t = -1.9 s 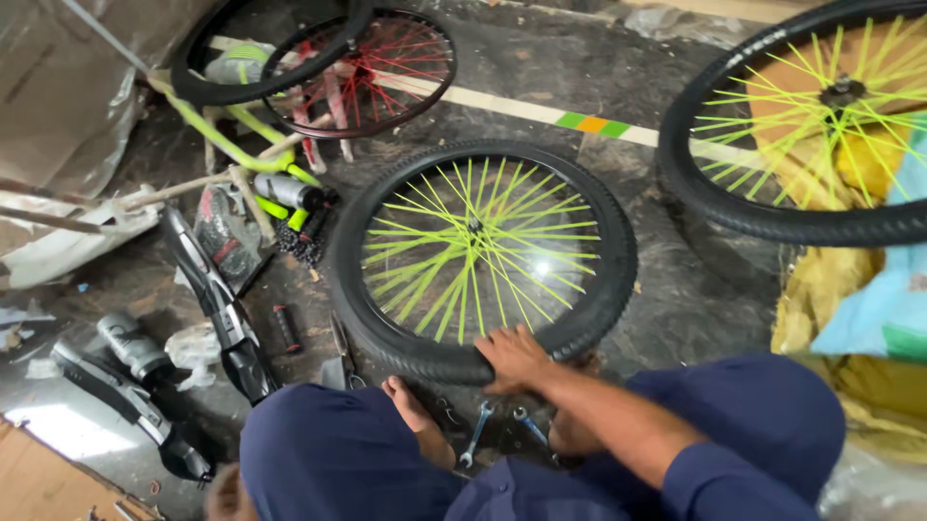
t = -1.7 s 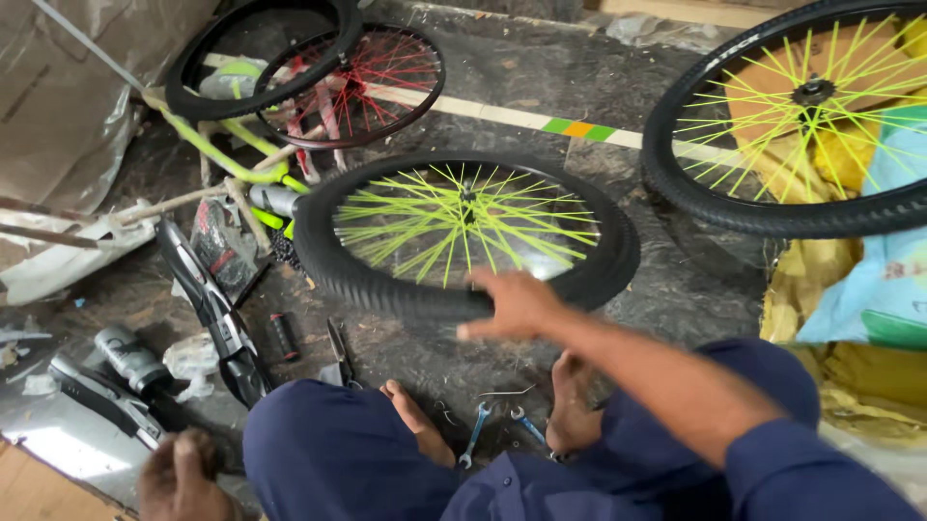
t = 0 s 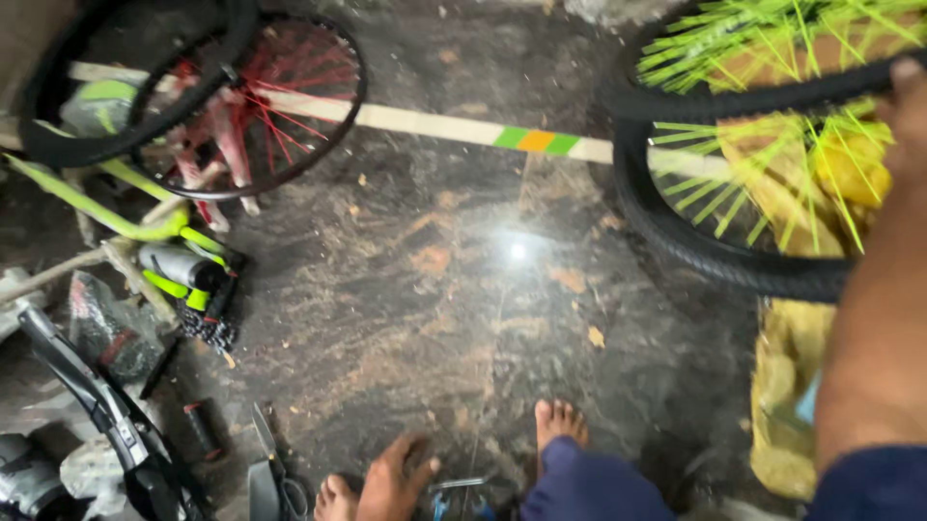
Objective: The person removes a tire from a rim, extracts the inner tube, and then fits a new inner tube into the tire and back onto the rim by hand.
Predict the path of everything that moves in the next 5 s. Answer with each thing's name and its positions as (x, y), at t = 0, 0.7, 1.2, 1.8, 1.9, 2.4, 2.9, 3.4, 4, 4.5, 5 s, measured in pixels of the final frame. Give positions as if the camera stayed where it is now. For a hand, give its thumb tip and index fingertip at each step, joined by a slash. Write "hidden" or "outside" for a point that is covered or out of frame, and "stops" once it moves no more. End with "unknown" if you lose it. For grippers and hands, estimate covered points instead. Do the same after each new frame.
green-spoked wheel with black tire: (789, 22) outside stops
black knobby MTECH tire: (138, 69) hidden hidden hidden hidden hidden (124, 69) (85, 0) (236, 75) (274, 84) (261, 62)
red-spoked wheel rim: (246, 104) (246, 104) (246, 104) (246, 104) (246, 104) (246, 104) (246, 104) (246, 104) (246, 104) (247, 65) (247, 55)
left hand: (435, 457)/(426, 425) (435, 409)/(423, 390) (328, 362)/(312, 358) (160, 366)/(163, 350) (182, 354)/(170, 333) (205, 163)/(164, 146) (199, 131)/(167, 109) (83, 80)/(84, 64) (193, 189)/(119, 201) (138, 140)/(149, 143) (166, 106)/(158, 99)
right hand: (831, 132)/(915, 62) (621, 265)/(628, 220) (457, 376)/(441, 353) (449, 429)/(424, 386) (426, 398)/(416, 359) (393, 282)/(440, 219) (391, 288)/(434, 227) (390, 287)/(433, 225) (382, 282)/(429, 222) (379, 282)/(424, 221) (378, 269)/(421, 208)

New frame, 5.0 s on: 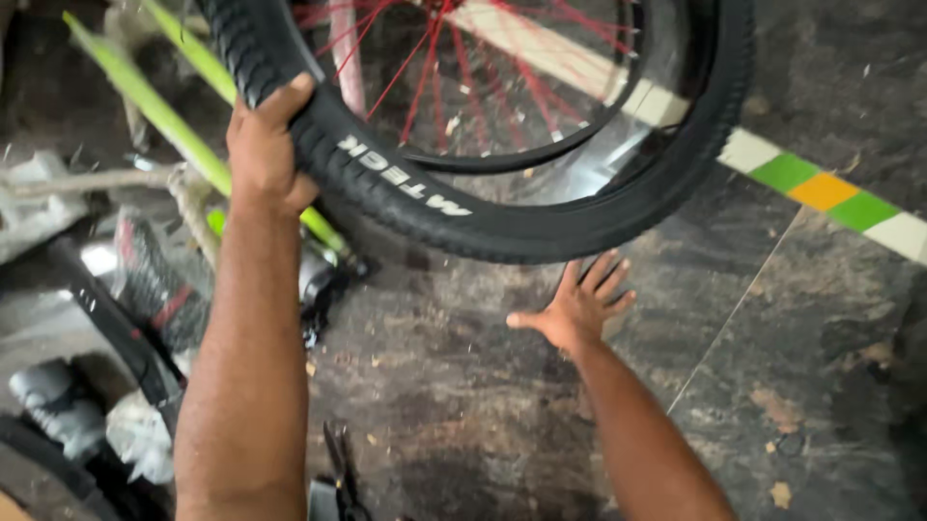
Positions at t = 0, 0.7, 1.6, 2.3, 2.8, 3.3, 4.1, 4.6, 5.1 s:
black knobby MTECH tire: (485, 65) (507, 483) outside outside outside outside (789, 465) outside outside
red-spoked wheel rim: (456, 36) (426, 282) (619, 432) outside (666, 519) outside (518, 475) (501, 471) outside
left hand: (302, 86)/(292, 68) outside/(281, 442) outside outside outside outside outside outside outside
right hand: (510, 322)/(583, 252) outside/(620, 514) outside outside outside outside outside outside outside

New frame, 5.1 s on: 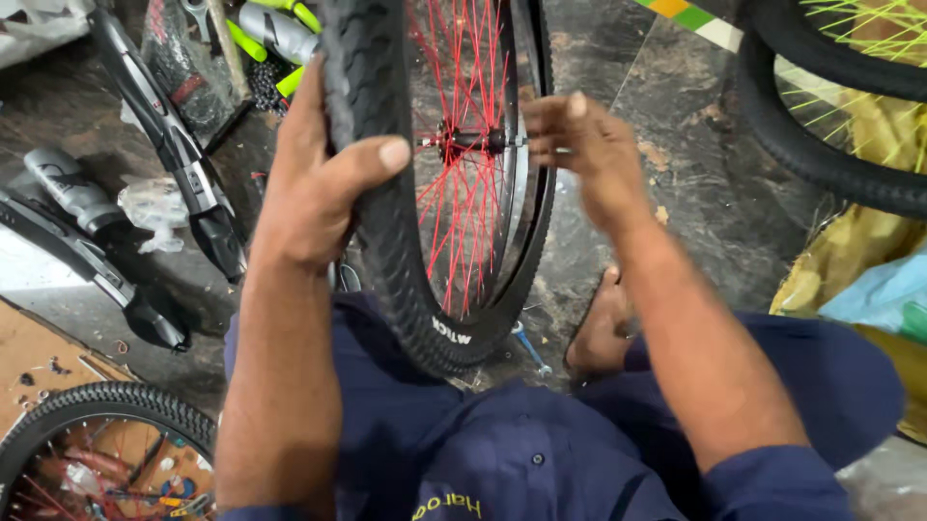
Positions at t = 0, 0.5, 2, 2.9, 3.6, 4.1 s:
black knobby MTECH tire: (435, 152) (466, 153) (467, 151) (446, 109) (520, 150) (520, 141)
red-spoked wheel rim: (456, 142) (462, 98) (469, 96) (461, 103) (470, 96) (487, 120)
left hand: (399, 148)/(362, 27) (414, 208)/(395, 79) (381, 232)/(384, 111) (383, 228)/(381, 104) (439, 270)/(437, 124) (523, 262)/(500, 89)
right hand: (580, 110)/(540, 122) (514, 231)/(539, 209) (534, 198)/(542, 197) (639, 184)/(689, 164) (526, 261)/(518, 235) outside

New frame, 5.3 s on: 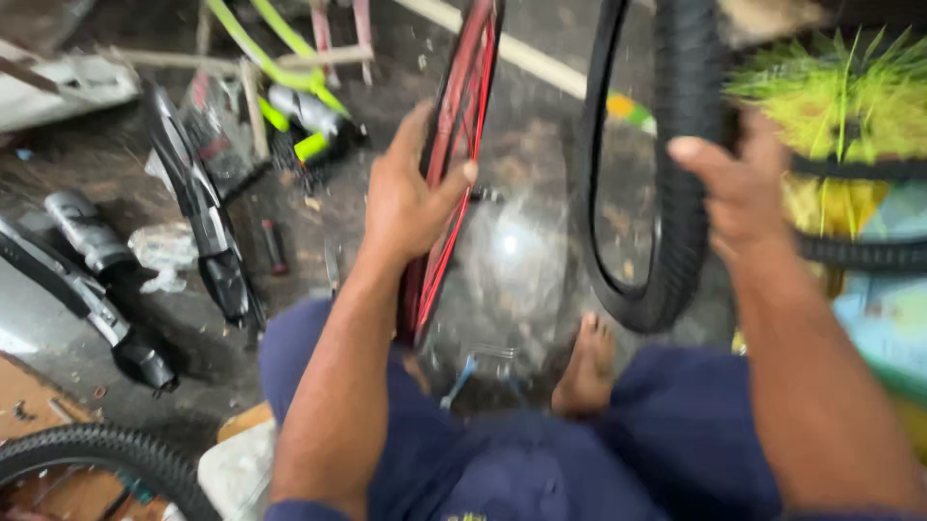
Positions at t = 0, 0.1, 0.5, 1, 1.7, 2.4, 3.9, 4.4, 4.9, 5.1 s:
black knobby MTECH tire: (652, 145) (719, 148) (703, 150) (686, 163) (695, 103) (555, 35) (596, 32) (628, 143) (649, 218) (654, 221)
red-spoked wheel rim: (449, 181) (435, 185) (451, 163) (441, 220) (387, 220) (381, 228) (361, 206) (419, 176) (478, 178) (490, 180)
left hand: (468, 170)/(427, 107) (454, 172)/(416, 106) (436, 129)/(438, 63) (437, 137)/(393, 81) (336, 173)/(321, 125) (376, 212)/(360, 157) (364, 171)/(347, 127) (426, 166)/(412, 94) (491, 164)/(476, 89) (509, 171)/(493, 94)
right hand: (708, 135)/(711, 99) (812, 84)/(807, 48) (795, 132)/(779, 107) (782, 145)/(726, 144) (863, 109)/(886, 59) (521, 70)/(556, 24) outside unknown

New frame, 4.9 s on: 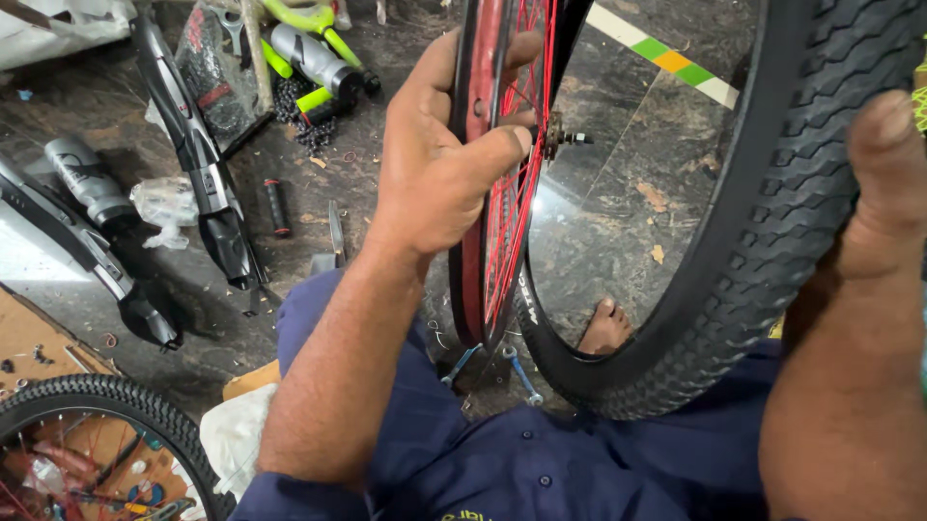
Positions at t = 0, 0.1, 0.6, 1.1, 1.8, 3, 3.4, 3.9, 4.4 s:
black knobby MTECH tire: (702, 188) (708, 192) (706, 207) (653, 226) (709, 201) (657, 172) (638, 170) (638, 185) (670, 134)
red-spoked wheel rim: (500, 152) (516, 156) (534, 177) (610, 155) (633, 164) (605, 160) (580, 167) (588, 180) (630, 100)
left hand: (519, 135)/(503, 24) (542, 146)/(527, 32) (578, 130)/(562, 46) (775, 53)/(760, 68) (733, 145)/(698, 82) (576, 412)/(533, 250) (570, 418)/(521, 250) (579, 422)/(544, 275) (544, 367)/(497, 200)
right hand: (892, 99)/(916, 78) (884, 94)/(906, 76) (852, 143)/(801, 118) (823, 234)/(777, 163) (838, 156)/(806, 99) (692, 35)/(654, 11) (661, 40)/(631, 18) (701, 16)/outside (713, 52)/(700, 26)

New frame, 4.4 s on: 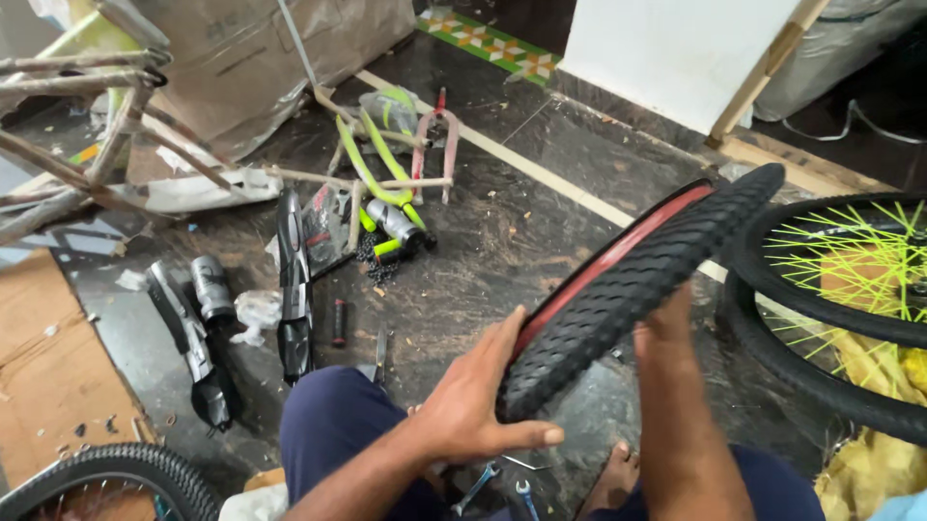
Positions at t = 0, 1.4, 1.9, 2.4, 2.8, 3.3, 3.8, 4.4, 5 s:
black knobby MTECH tire: (637, 292) (637, 305) (662, 275) (637, 280) (657, 271) (609, 280) (484, 261) (528, 314) (552, 300)
red-spoked wheel rim: (608, 268) (611, 328) (633, 280) (613, 304) (642, 288) (601, 301) (513, 278) (528, 311) (552, 296)
left hand: (539, 453)/(513, 322) (540, 439)/(539, 319) (574, 383)/(536, 276) (546, 358)/(522, 306) (567, 374)/(535, 292) (556, 315)/(542, 254) (414, 222)/(424, 243) (428, 372)/(449, 375) (442, 343)/(452, 348)
right hand: (670, 245)/(662, 230) (697, 254)/(680, 248) (654, 282)/(654, 266) (613, 283)/(626, 267) (628, 282)/(629, 261) (682, 273)/(675, 270) (477, 408)/(503, 394) (585, 392)/(600, 385) (511, 477)/(510, 469)

